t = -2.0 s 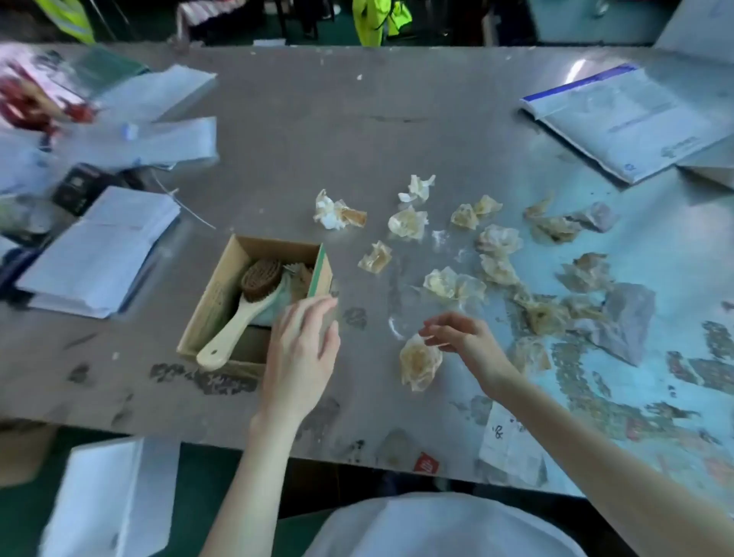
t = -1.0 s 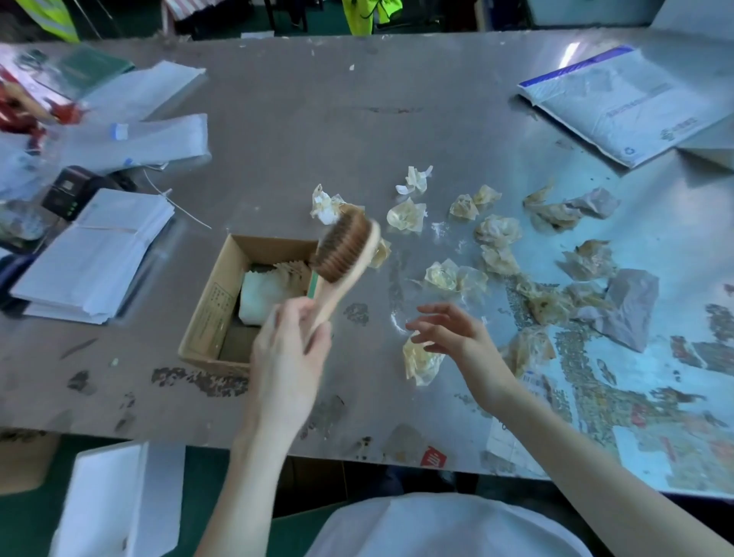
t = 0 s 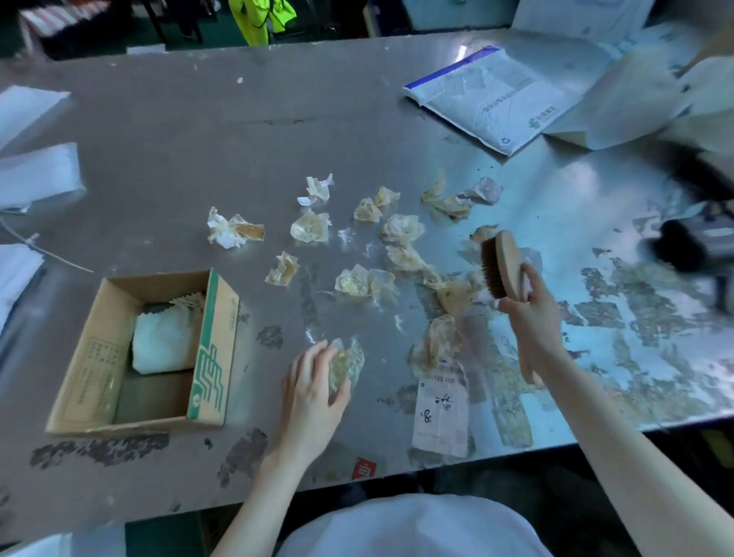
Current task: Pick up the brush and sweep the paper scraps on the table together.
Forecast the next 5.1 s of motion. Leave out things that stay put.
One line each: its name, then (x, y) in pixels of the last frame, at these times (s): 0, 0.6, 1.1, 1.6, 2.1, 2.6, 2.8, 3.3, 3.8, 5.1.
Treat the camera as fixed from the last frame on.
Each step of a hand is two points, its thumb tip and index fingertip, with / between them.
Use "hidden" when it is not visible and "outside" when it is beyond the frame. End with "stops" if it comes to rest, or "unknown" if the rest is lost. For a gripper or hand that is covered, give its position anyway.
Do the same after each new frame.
wooden brush: (510, 289) (485, 321) (452, 315) (448, 332) (415, 319) (369, 289) (387, 309) (444, 321) (417, 364) (388, 326)
bunch of yellowish scraps with white paper: (455, 295) (433, 295) (389, 319) (385, 333) (370, 344) (367, 335) (369, 346) (373, 354) (360, 346) (366, 360)
left hand: (345, 382)/(336, 352) (371, 381)/(346, 338) (379, 380)/(350, 340) (410, 406)/(365, 347) (378, 401)/(359, 358) (373, 399)/(358, 368) (372, 399)/(353, 362) (375, 399)/(347, 357) (400, 417)/(356, 350) (383, 398)/(339, 353)
right hand: (504, 306)/(523, 264) (481, 341)/(488, 293) (453, 345)/(455, 291) (451, 357)/(446, 306) (427, 352)/(412, 296) (391, 307)/(368, 269) (409, 330)/(384, 292) (453, 343)/(438, 299) (424, 388)/(412, 342) (405, 343)/(384, 309)

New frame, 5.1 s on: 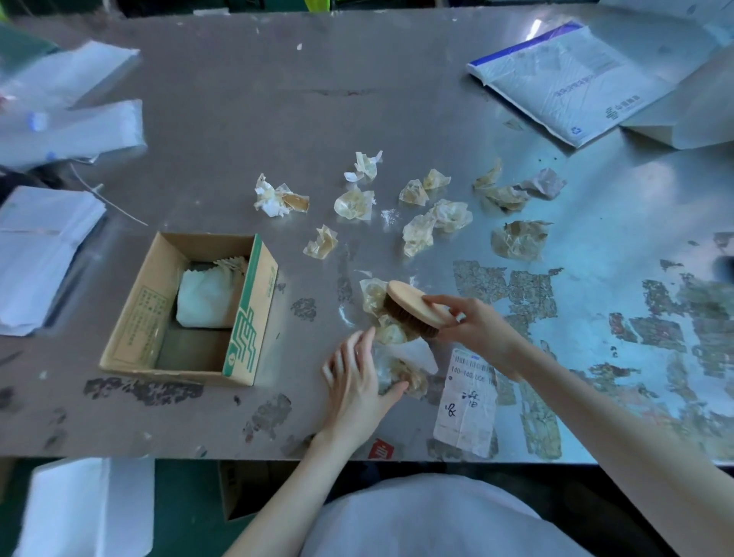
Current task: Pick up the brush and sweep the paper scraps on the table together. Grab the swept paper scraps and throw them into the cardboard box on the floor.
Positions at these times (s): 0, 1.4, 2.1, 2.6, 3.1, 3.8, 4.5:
wooden brush: (424, 314) (401, 348) (296, 468) (209, 544) (239, 493) (279, 454) (230, 498)
bunch of yellowish scraps with white paper: (397, 345) (347, 351) (244, 509) outside (219, 515) (246, 477) (191, 521)
left hand: (409, 385)/(370, 333) (363, 358)/(320, 300) (274, 506)/(187, 483) outside (230, 526)/(186, 513) (248, 468)/(252, 472) (169, 553)/(176, 535)
right hand: (439, 334)/(421, 296) (400, 368)/(377, 333) (305, 484)/(264, 473) outside/(184, 551) (245, 506)/(228, 493) (281, 460)/(271, 455) (234, 510)/(220, 496)

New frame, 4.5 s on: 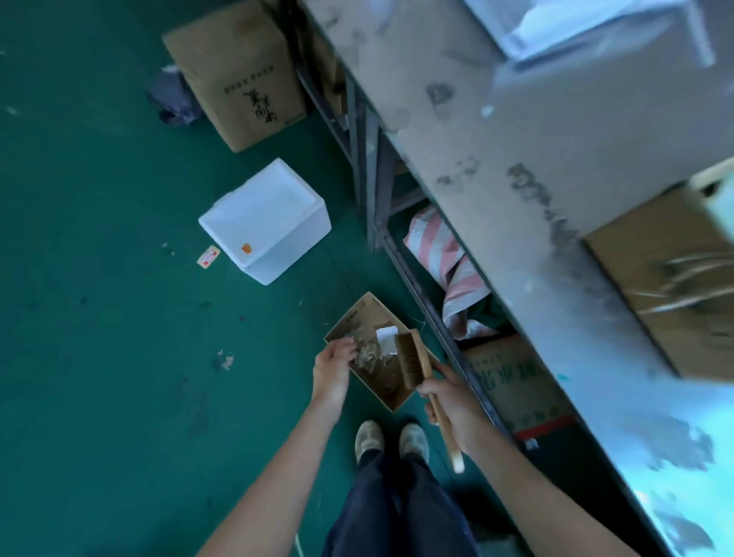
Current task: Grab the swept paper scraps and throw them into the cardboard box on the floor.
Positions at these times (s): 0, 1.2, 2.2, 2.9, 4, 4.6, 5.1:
wooden brush: (423, 379) outside outside outside outside outside outside
left hand: (344, 348)/(357, 342) outside outside outside outside outside outside
right hand: (420, 393)/(415, 365) outside outside outside outside outside outside

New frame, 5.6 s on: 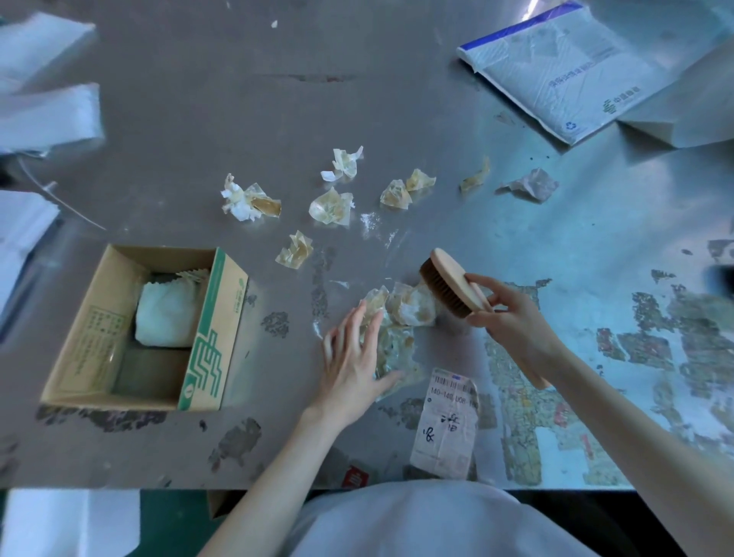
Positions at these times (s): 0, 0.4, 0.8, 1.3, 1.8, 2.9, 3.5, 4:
wooden brush: (462, 293) (470, 278) (440, 319) (423, 355) (421, 349) (206, 535) (173, 544) (243, 470)
bunch of crumpled yellowish scraps: (397, 328) (397, 328) (395, 334) (389, 352) (385, 344) outside outside (229, 484)
left hand: (404, 368)/(377, 307) (411, 389)/(377, 320) (406, 382)/(371, 319) (391, 381)/(370, 320) (380, 369)/(368, 312) outside/(124, 548) outside (233, 491)/(215, 490)
right hand: (472, 322)/(462, 278) (476, 298)/(469, 259) (448, 343)/(439, 300) (424, 374)/(411, 336) (418, 367)/(403, 332) outside/(179, 535) outside/(159, 547) (244, 479)/(235, 475)

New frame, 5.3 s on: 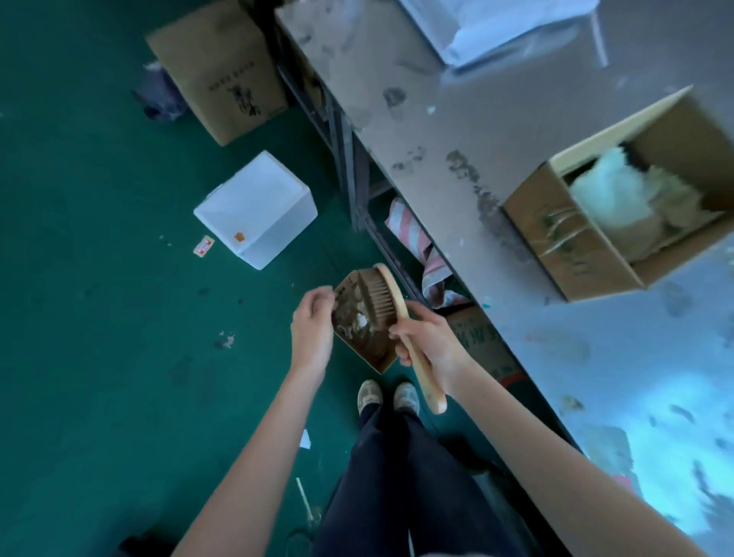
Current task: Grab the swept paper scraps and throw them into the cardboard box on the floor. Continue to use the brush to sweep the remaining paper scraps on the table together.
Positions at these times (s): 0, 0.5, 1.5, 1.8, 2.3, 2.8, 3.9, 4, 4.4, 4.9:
wooden brush: (397, 322) (568, 356) outside outside outside outside outside outside outside outside
left hand: (327, 295)/(337, 288) (468, 292)/(482, 284) outside outside (722, 314)/(730, 293) (730, 323)/(727, 268) outside outside (727, 370)/outside (713, 376)/(724, 282)
right hand: (393, 337)/(384, 310) (560, 376)/(554, 335) outside outside outside outside outside outside outside outside

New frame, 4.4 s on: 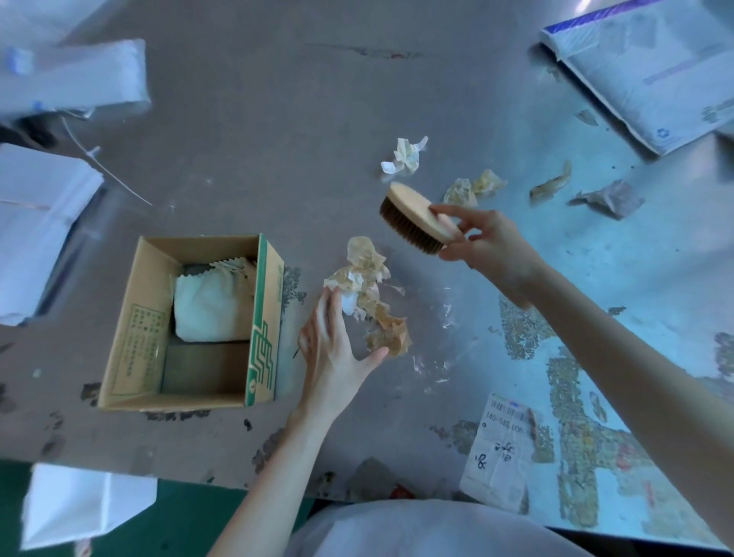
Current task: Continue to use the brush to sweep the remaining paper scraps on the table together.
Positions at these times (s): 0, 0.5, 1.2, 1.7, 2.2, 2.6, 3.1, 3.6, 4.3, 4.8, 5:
wooden brush: (427, 224) (397, 259) (448, 272) (517, 188) (454, 216) (497, 185) (514, 205) (441, 273) (446, 294) (439, 296) (429, 318)
bunch of white and brown scraps: (367, 296) (366, 305) (368, 312) (367, 312) (369, 312) (370, 313) (375, 312) (377, 316) (366, 325) (364, 336) (364, 331)
left hand: (386, 347)/(334, 288) (389, 353)/(334, 293) (370, 345)/(339, 297) (375, 339)/(327, 295) (384, 336)/(329, 286) (383, 338)/(330, 289) (389, 336)/(339, 285) (392, 335)/(340, 283) (371, 345)/(334, 287) (387, 363)/(338, 297) (389, 364)/(343, 301)
right hand: (444, 255)/(429, 206) (416, 282)/(397, 243) (466, 301)/(446, 257) (513, 205)/(528, 170) (461, 242)/(456, 202) (498, 212)/(506, 168) (516, 224)/(525, 190) (449, 292)/(430, 258) (454, 316)/(434, 280) (449, 317)/(433, 278) (437, 341)/(423, 302)

